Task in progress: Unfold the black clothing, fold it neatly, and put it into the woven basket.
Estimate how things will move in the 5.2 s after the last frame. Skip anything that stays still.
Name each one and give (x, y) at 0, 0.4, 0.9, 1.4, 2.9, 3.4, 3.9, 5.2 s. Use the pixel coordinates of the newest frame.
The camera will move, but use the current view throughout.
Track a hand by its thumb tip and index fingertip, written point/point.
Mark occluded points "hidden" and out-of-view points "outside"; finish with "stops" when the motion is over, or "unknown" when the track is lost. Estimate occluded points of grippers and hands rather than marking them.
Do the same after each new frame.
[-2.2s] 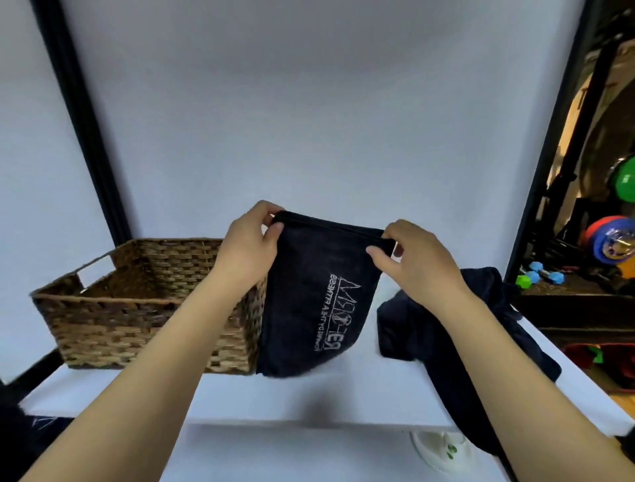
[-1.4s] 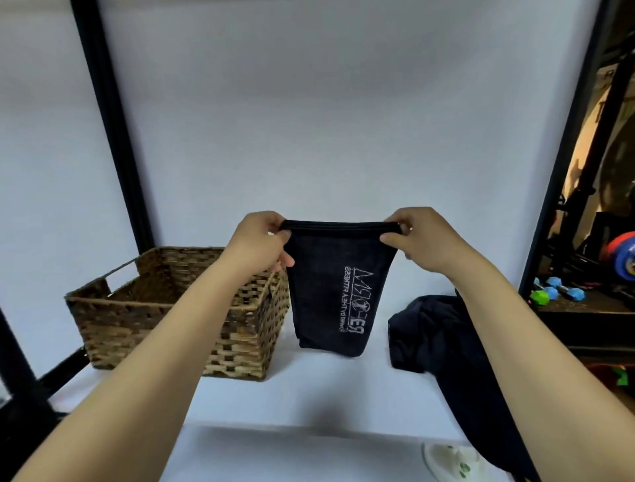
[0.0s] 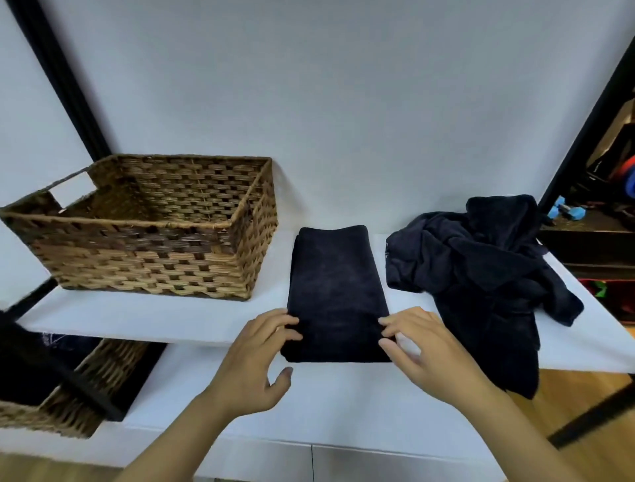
left hand: (298, 364)/(306, 333) (318, 366)/(325, 316) (305, 355)/(309, 335) (300, 320)/(293, 321) (309, 298)/(311, 299) (330, 312)/(323, 311) (332, 288)/(321, 292) (329, 288)/(312, 307)
right hand: (380, 340)/(378, 333) (363, 351)/(369, 299) (376, 350)/(374, 336) (371, 320)/(397, 332) (369, 307)/(370, 311) (359, 319)/(369, 316) (355, 291)/(369, 296) (353, 300)/(363, 312)

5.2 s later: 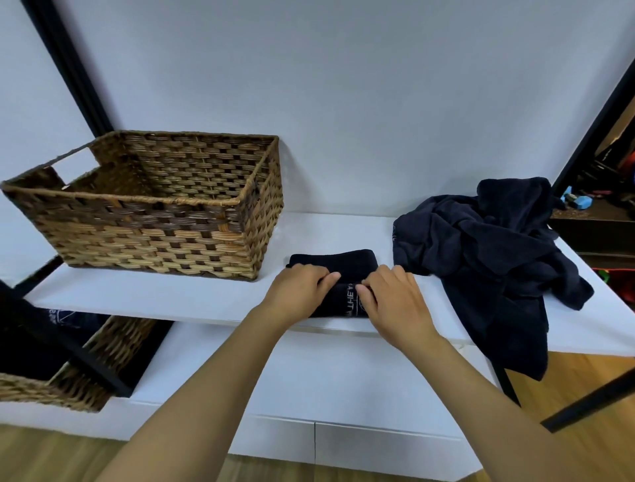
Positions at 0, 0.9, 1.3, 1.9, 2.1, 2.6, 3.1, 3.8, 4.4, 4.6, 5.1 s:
black towel with white logo: (337, 283) (346, 279) (343, 273) (344, 255) (362, 251) (367, 233) (262, 146) (181, 179) (169, 189) stops
left hand: (337, 268)/(320, 287) (339, 270)/(326, 280) (335, 238)/(329, 251) (347, 258)/(333, 269) (365, 266)/(368, 271) (336, 243)/(343, 215) (235, 161)/(245, 131) (149, 187)/(159, 169) (149, 194)/(151, 179) (147, 194)/(147, 180) (153, 183)/(157, 173)
right hand: (362, 281)/(371, 293) (357, 248)/(373, 271) (352, 243)/(363, 263) (350, 253)/(355, 251) (356, 250)/(363, 237) (345, 239)/(345, 221) (264, 169)/(264, 132) (180, 181)/(201, 176) (175, 201)/(202, 189) (174, 201)/(200, 183) (185, 196)/(196, 179)

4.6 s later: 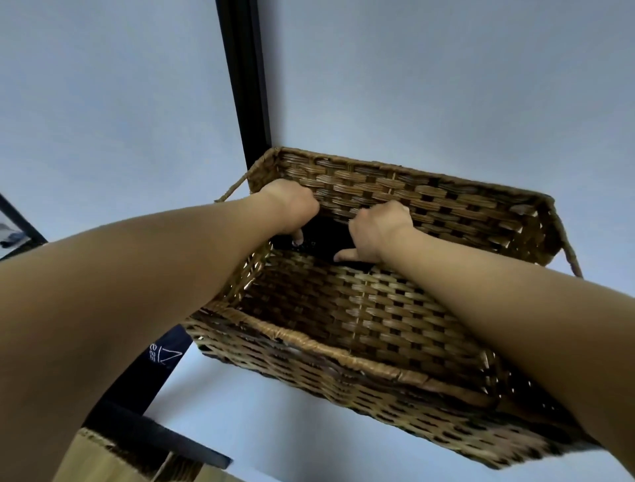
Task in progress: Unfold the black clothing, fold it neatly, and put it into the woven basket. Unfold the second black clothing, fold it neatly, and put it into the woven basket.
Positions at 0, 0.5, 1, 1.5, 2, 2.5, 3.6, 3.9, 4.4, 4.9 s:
black towel with white logo: (327, 237) (337, 245) (356, 254) stops
left hand: (299, 243)/(296, 218) (322, 241)/(317, 216) (510, 222)/(518, 133) outside outside outside outside outside unknown
right hand: (335, 260)/(370, 234) (358, 260)/(368, 229) (557, 240)/(562, 160) outside outside outside outside outside unknown

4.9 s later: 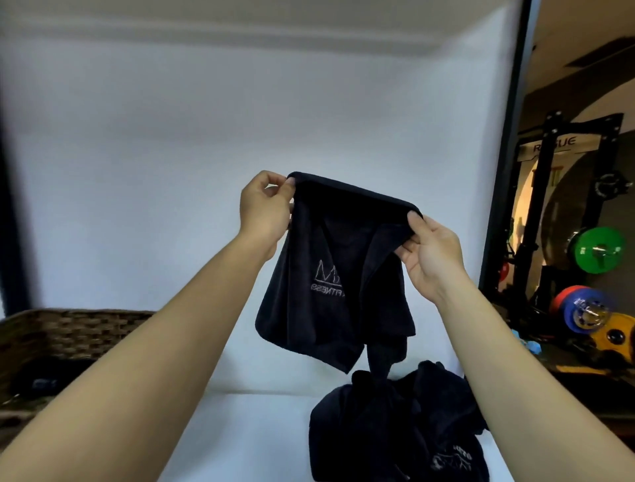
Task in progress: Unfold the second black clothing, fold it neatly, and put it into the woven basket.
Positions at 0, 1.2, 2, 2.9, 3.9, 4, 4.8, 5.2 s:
black towel with white logo: (339, 270) outside outside outside outside outside outside outside
left hand: (291, 182)/(289, 189) outside outside outside outside outside unknown
right hand: (407, 218)/(396, 215) outside (258, 439)/(255, 441) (244, 434)/(245, 431) outside outside outside outside

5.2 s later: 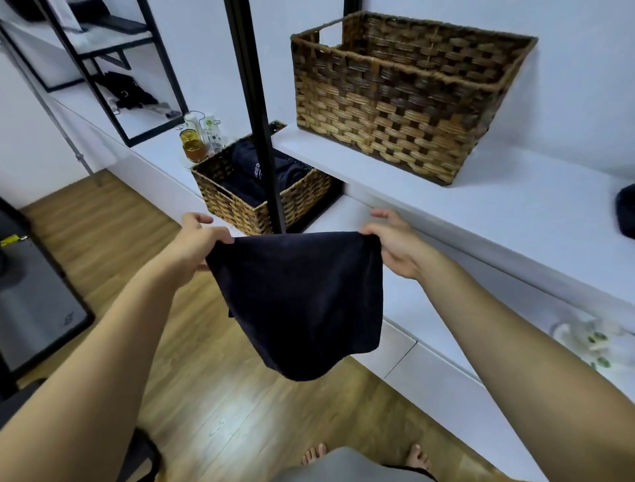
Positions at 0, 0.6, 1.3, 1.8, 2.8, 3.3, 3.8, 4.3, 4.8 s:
black towel with white logo: (303, 296) (322, 293) (323, 295) (365, 299) (320, 272) (375, 300) (344, 292) (344, 294) (347, 313)
left hand: (229, 237)/(212, 223) (252, 242)/(254, 222) (298, 255)/(281, 245) (339, 249)/(345, 255) (283, 189)/(286, 190) (373, 274)/(362, 246) (339, 232)/(329, 231) (342, 237)/(337, 241) (369, 279)/(357, 241)
right hand: (362, 233)/(367, 214) (414, 262)/(399, 240) (384, 252)/(377, 230) (374, 240)/(368, 227) (346, 265)/(353, 272) (372, 230)/(376, 232) (351, 261)/(353, 254) (345, 274)/(338, 258) (367, 238)/(366, 243)

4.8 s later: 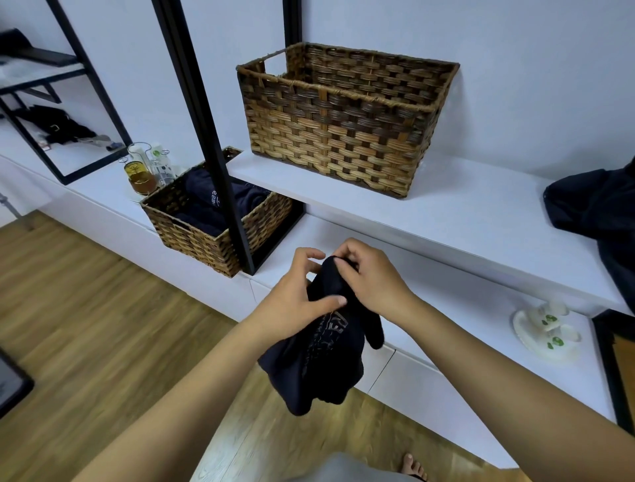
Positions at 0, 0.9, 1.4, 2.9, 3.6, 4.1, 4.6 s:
black towel with white logo: (325, 338) (324, 336) (334, 323) (272, 283) (319, 235) (470, 155) (605, 144)
left hand: (343, 300)/(326, 262) (308, 265)/(324, 264) (329, 273)/(327, 274) (223, 181)/(225, 182) (207, 159)/(208, 161) (348, 20)/(348, 22) outside/(481, 2)
right hand: (335, 258)/(335, 263) (340, 264)/(339, 270) (338, 263)/(333, 268) (349, 306)/(357, 299) (441, 204)/(461, 207) outside outside

